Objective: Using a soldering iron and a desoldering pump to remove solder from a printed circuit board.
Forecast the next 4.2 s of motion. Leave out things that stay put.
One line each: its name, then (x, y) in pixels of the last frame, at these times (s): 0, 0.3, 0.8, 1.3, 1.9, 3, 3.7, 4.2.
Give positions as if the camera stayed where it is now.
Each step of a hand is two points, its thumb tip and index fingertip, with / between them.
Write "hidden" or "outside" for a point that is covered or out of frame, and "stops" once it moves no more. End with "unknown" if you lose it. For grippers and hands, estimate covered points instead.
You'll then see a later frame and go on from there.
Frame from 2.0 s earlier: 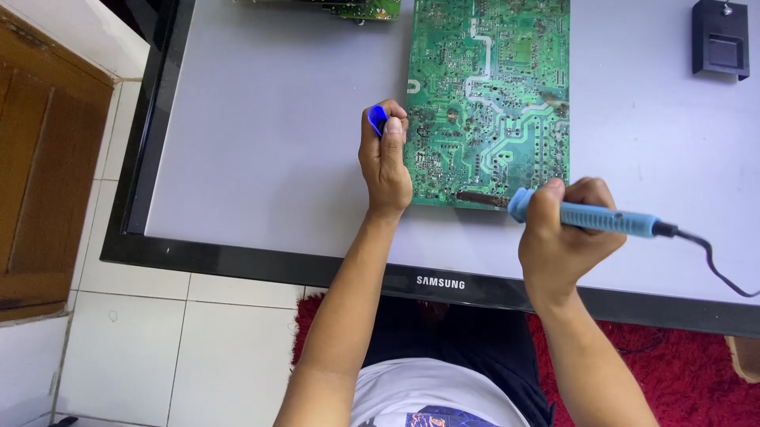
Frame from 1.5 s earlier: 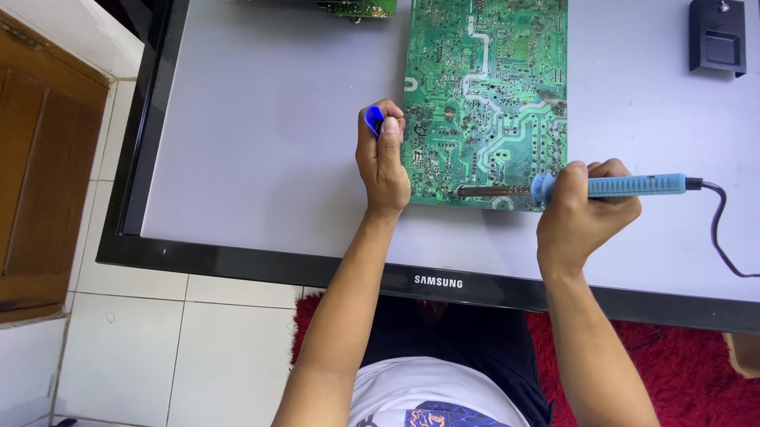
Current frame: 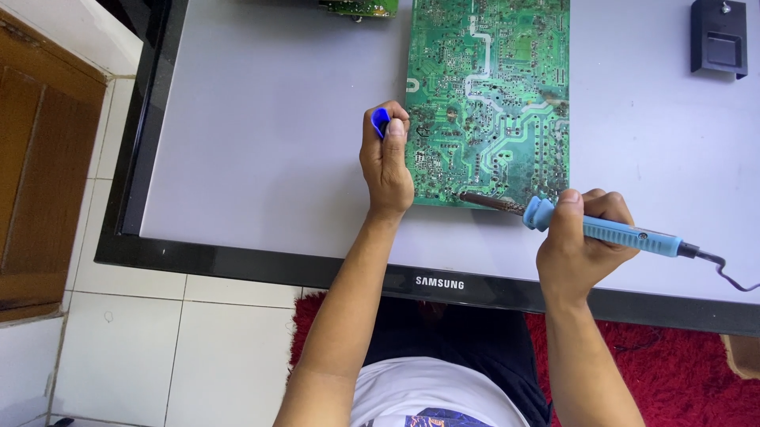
light blue soldering iron: (576, 223) (570, 220) (556, 195) (530, 183) (534, 176) (558, 195) (618, 219) (641, 211)
blue and silver desoldering pump: (387, 130) (386, 132) (386, 133) (380, 131) (355, 134) (390, 156) (435, 165) (465, 167)
left hand: (393, 125)/(406, 123) (392, 124)/(405, 122) (392, 123)/(407, 121) (386, 122)/(400, 120) (342, 118)/(358, 112) (383, 143)/(401, 140) (437, 153)/(452, 155) (476, 176)/(486, 155)
right hand: (573, 193)/(575, 228) (562, 185)/(573, 227) (545, 166)/(545, 199) (514, 159)/(525, 194) (521, 153)/(532, 188) (546, 169)/(553, 202) (617, 189)/(628, 232) (645, 180)/(658, 227)

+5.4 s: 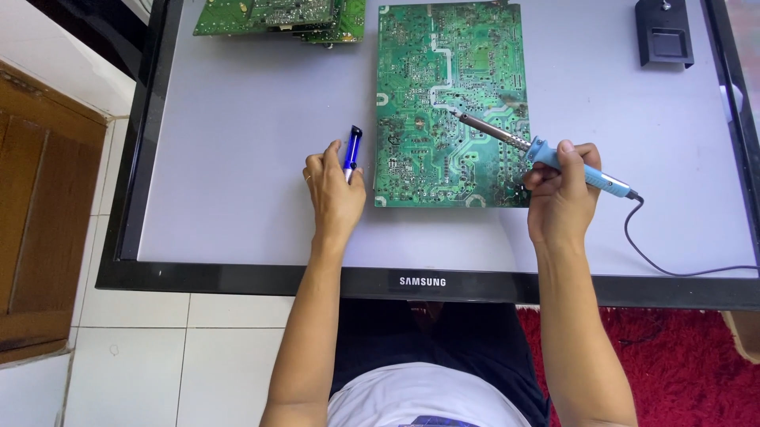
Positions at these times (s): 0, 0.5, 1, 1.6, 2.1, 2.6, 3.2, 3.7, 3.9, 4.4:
light blue soldering iron: (546, 153) (547, 154) (550, 162) (565, 157) (577, 152) (573, 155) (536, 163) (526, 159) (491, 145) (442, 136)
blue and silver desoldering pump: (348, 174) (343, 179) (343, 179) (345, 179) (310, 157) (308, 160) (324, 159) (320, 167) (316, 167) (314, 164)
left hand: (357, 174)/(336, 144) (459, 351)/(458, 334) outside (357, 180)/(337, 164) (317, 155)/(320, 141) (283, 128)/(315, 177) (315, 150)/(332, 150) (308, 153)/(330, 165) (302, 154)/(323, 164) (301, 153)/(321, 161)
right hand: (566, 141)/(565, 161) (566, 140)/(567, 159) (569, 146)/(568, 166) (580, 138)/(582, 160) (578, 125)/(576, 147) (567, 148)/(576, 146) (535, 157)/(549, 153) (507, 158)/(529, 151) (472, 151)/(495, 137) (428, 142)/(444, 134)

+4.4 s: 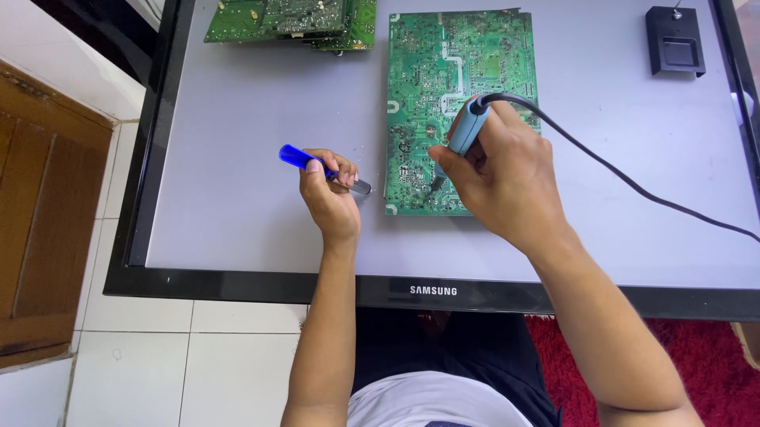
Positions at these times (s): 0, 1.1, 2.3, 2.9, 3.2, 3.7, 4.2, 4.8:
light blue soldering iron: (457, 145) (439, 149) (473, 147) (480, 154) (475, 152) (532, 145) (544, 162) (535, 154)
blue and silver desoldering pump: (328, 172) (348, 173) (373, 157) (373, 157) (347, 164) (342, 167) (339, 169) (353, 167)
left hand: (313, 160)/(332, 167) (328, 160)/(349, 171) (353, 145)/(372, 157) (365, 142)/(374, 153) (296, 155)/(347, 164) (336, 155)/(357, 162) (335, 156)/(356, 162) (355, 159)/(369, 161)
right hand: (442, 150)/(460, 142) (413, 160)/(450, 164) (450, 149)/(470, 138) (458, 161)/(471, 149) (457, 158)/(468, 146) (511, 137)/(534, 141) (545, 144)/(557, 153) (522, 143)/(536, 147)

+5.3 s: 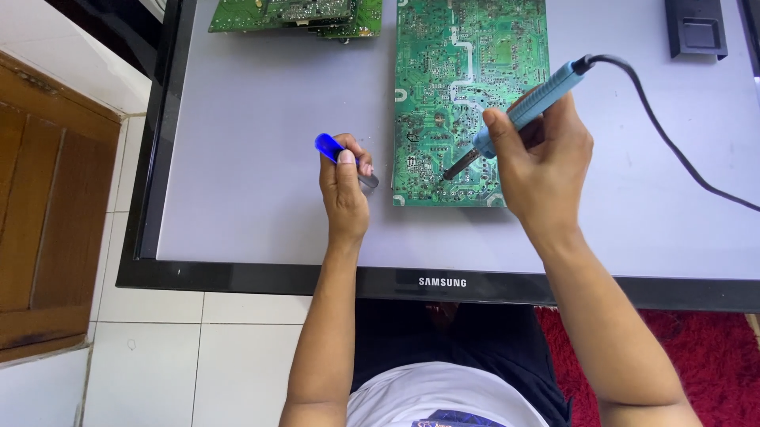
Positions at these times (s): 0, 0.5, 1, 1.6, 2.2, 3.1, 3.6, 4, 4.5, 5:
light blue soldering iron: (512, 121) (482, 135) (542, 150) (498, 121) (487, 115) (623, 168) (601, 164) (573, 166) (534, 149) (491, 142)
blue and silver desoldering pump: (349, 164) (335, 143) (389, 148) (388, 145) (381, 152) (425, 141) (336, 148) (367, 152) (366, 153) (357, 152)
left hand: (345, 153)/(360, 155) (327, 132)/(336, 131) (381, 138)/(397, 135) (380, 134)/(392, 134) (372, 140)/(384, 140) (453, 138)/(450, 124) (314, 143)/(343, 140) (370, 140)/(397, 152) (371, 145)/(387, 145) (355, 140)/(368, 143)
right hand: (487, 106)/(517, 123) (458, 129)/(487, 139) (522, 137)/(542, 142) (476, 115)/(504, 124) (465, 102)/(500, 123) (627, 148)/(639, 162) (599, 147)/(607, 160) (569, 155)/(580, 158) (509, 159)/(518, 152) (468, 156)/(488, 157)

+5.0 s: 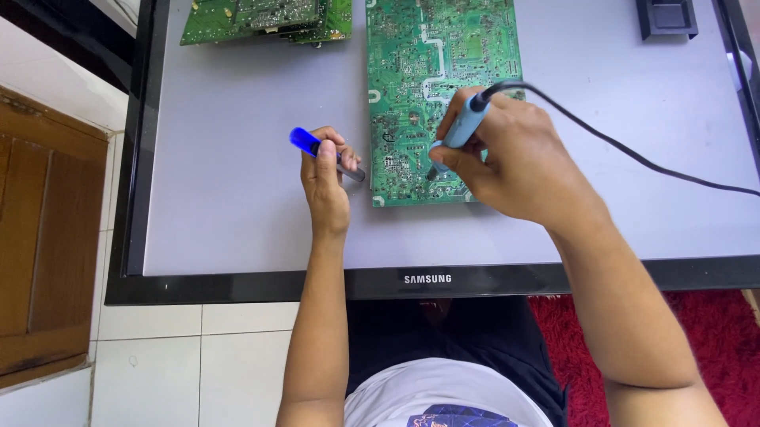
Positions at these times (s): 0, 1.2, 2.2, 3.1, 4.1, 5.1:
light blue soldering iron: (456, 138) (549, 158) (550, 155) (478, 141) (516, 123) (596, 144)
blue and silver desoldering pump: (330, 155) (392, 147) (318, 160) (340, 150) (387, 144) (421, 137)
left hand: (327, 144)/(341, 146) (387, 133)/(403, 132) (264, 155)/(325, 169) (340, 140)/(356, 142) (383, 132)/(399, 132) (448, 133)/(448, 120)
right hand: (435, 153)/(454, 152) (535, 149)/(542, 145) (541, 147)/(549, 148) (457, 155)/(464, 153) (491, 128)/(499, 130) (583, 131)/(589, 137)

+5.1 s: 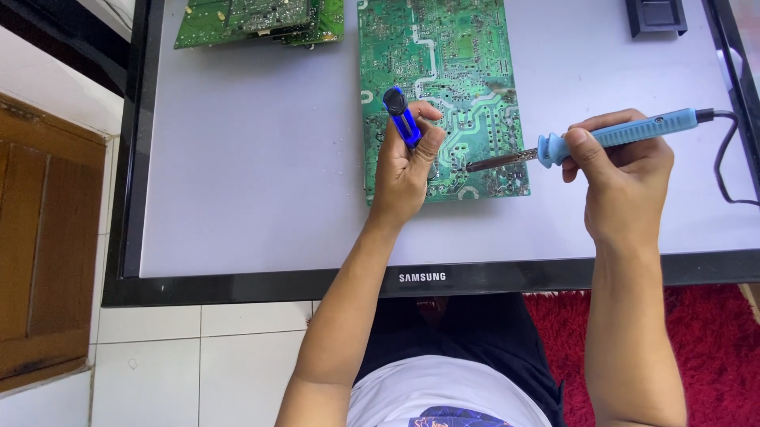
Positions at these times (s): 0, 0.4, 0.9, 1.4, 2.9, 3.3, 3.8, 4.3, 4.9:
light blue soldering iron: (584, 141) (555, 158) (554, 158) (553, 159) (550, 173) (535, 171) (476, 175) (517, 123) (499, 94)
blue and silver desoldering pump: (411, 136) (297, 154) (319, 171) (323, 158) (327, 155) (330, 156) (339, 153) (335, 154) (330, 157)
left hand: (438, 132)/(438, 119) (292, 148)/(306, 142) (282, 160)/(331, 178) (319, 146)/(342, 139) (331, 146)/(352, 157) (329, 148)/(353, 164) (344, 146)/(362, 146) (341, 148)/(360, 150) (334, 150)/(353, 151)
right hand: (571, 128)/(577, 134) (542, 147)/(562, 150) (540, 149)/(556, 150) (543, 149)/(556, 151) (534, 166)/(554, 163) (509, 161)/(536, 161) (445, 182)/(462, 175) (488, 120)/(511, 114) (477, 90)/(499, 90)

